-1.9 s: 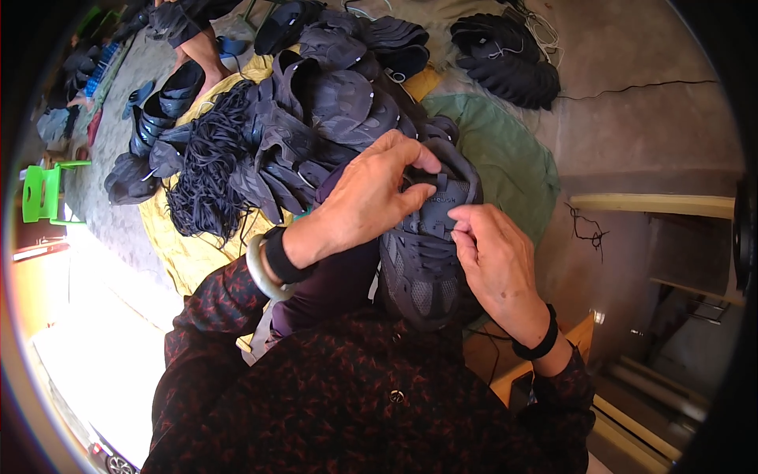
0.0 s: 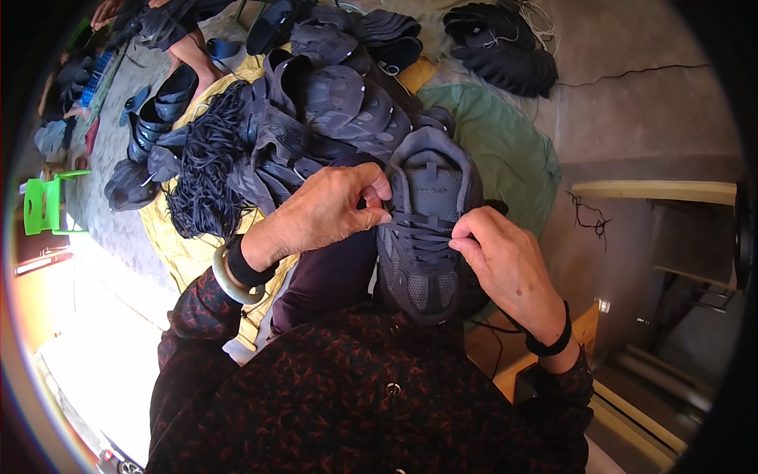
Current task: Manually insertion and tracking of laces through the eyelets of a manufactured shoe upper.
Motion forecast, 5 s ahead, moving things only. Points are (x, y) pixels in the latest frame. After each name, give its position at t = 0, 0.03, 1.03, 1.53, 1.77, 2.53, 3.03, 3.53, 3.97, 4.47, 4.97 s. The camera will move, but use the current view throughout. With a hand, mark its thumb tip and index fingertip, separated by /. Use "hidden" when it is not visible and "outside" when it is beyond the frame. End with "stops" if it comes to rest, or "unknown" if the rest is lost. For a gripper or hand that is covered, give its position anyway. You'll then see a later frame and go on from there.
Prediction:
flat dark shoelace: (423, 233) (424, 234) (430, 236) (403, 231) (399, 231) (409, 235) (419, 238) stops
left hand: (384, 218)/(382, 194) (383, 218)/(382, 195) (382, 218)/(372, 219) (272, 202)/(265, 206) (236, 196)/(231, 196) (328, 215)/(334, 190) (378, 230)/(384, 215) (367, 218)/(358, 234) (335, 206)/(333, 224) (370, 216)/(372, 196) (371, 215)/(361, 213)
right hand: (456, 245)/(464, 233) (457, 246)/(465, 234) (508, 211)/(488, 199) (481, 218)/(469, 211) (457, 227)/(458, 219) (453, 229)/(462, 224) (455, 229)/(462, 225) (451, 231)/(459, 230) (453, 242)/(459, 228) (469, 237)/(472, 223) (462, 226)/(467, 213)

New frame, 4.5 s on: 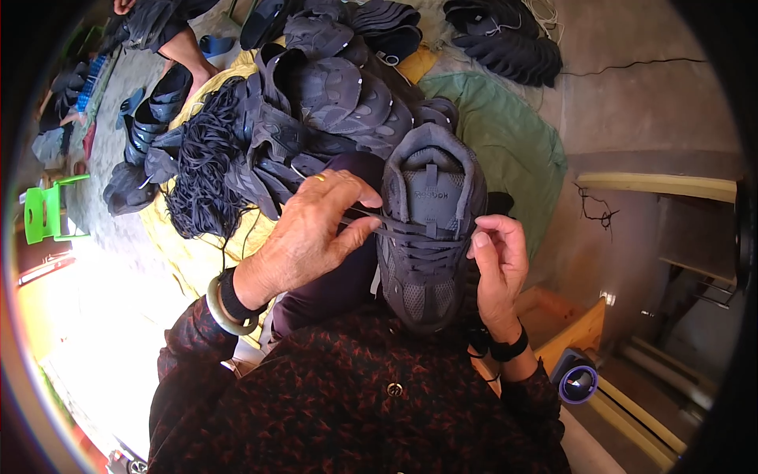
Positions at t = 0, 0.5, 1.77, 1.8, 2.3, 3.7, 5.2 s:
flat dark shoelace: (420, 239) (418, 237) (420, 238) (419, 238) (388, 245) (397, 240) (414, 238)
left hand: (368, 220)/(369, 198) (368, 218)/(358, 216) (380, 235)/(377, 220) (380, 235)/(376, 222) (339, 266)/(326, 259) (368, 245)/(379, 216) (404, 233)/(395, 230)
right hand: (473, 239)/(476, 224) (466, 228)/(471, 213) (467, 230)/(461, 221) (466, 229)/(459, 220) (392, 216)/(368, 192) (424, 235)/(427, 226) (425, 232)/(425, 224)

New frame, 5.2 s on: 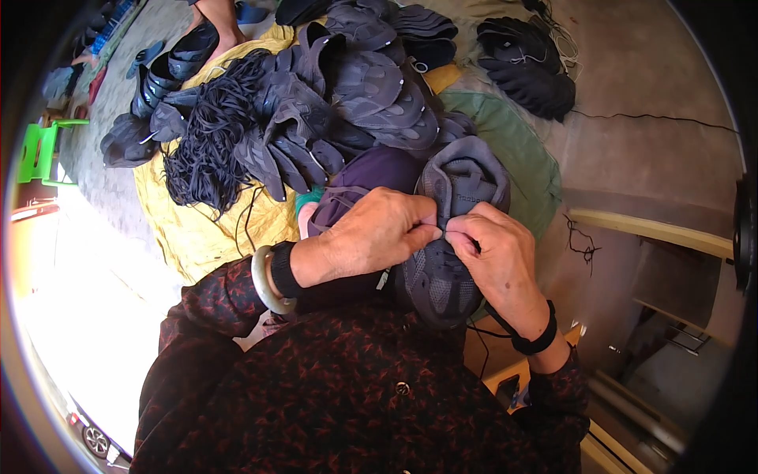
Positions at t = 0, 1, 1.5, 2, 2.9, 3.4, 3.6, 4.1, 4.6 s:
dark gray shoe upper: (452, 232) (455, 234) (460, 235) (513, 302) (527, 289) (523, 270) (521, 264) (532, 265) (532, 262)
flat dark shoelace: (442, 239) (471, 232) (473, 231) (630, 244) (404, 207) (453, 243) (448, 242) stops
left hand: (433, 234)/(424, 230) (424, 232)/(406, 229) (436, 217)/(429, 208) (642, 291)/(613, 297) (79, 88)/(100, 89) (435, 212)/(427, 218) (436, 215)/(433, 207) (438, 223)/(442, 210) (439, 226)/(437, 220)
right hand: (453, 236)/(455, 229) (693, 254)/(696, 237) (730, 270)/(733, 258) unknown

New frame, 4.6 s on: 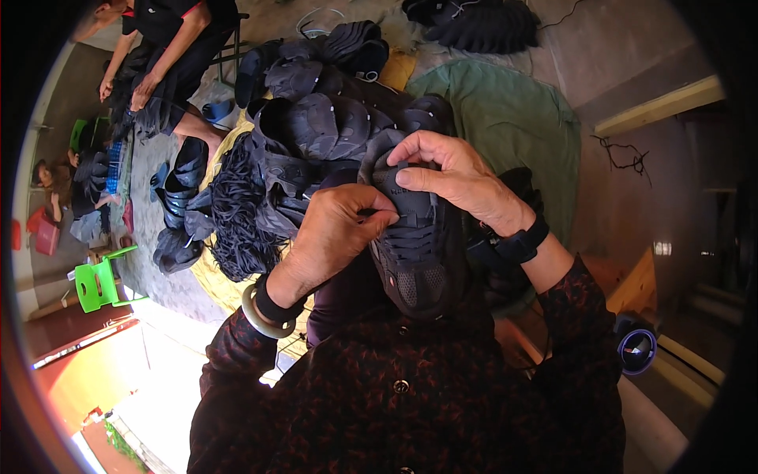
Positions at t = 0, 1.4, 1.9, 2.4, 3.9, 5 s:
dark gray shoe upper: (411, 226) (402, 219) (392, 221) (394, 220) (367, 224) (406, 212)
flat dark shoelace: (409, 235) (415, 236) (414, 229) (424, 222) (444, 210) (429, 213)
left hand: (391, 221)/(388, 215) (399, 225)/(394, 216) (398, 222)/(395, 215) (398, 223)/(393, 217) (376, 230)/(374, 207) (394, 205)/(396, 192)
right hand: (400, 179)/(391, 163) (432, 220)/(432, 200) (436, 218)/(433, 210) (464, 193)/(447, 188) (682, 142)/(675, 135) (490, 157)/(475, 152)

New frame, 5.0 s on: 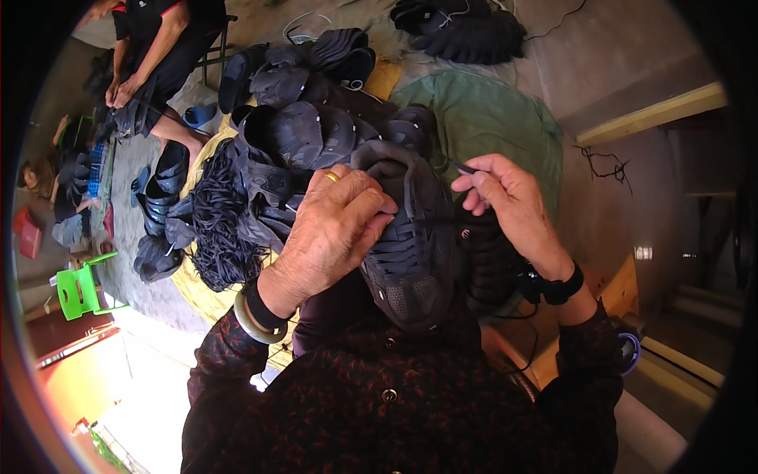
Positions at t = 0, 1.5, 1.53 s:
flat dark shoelace: (417, 228) (410, 244) (410, 244)
left hand: (383, 220)/(385, 208) (402, 230)/(403, 219) (402, 230)/(404, 219)
right hand: (478, 173)/(463, 167) (431, 231)/(443, 230) (430, 229)/(442, 227)

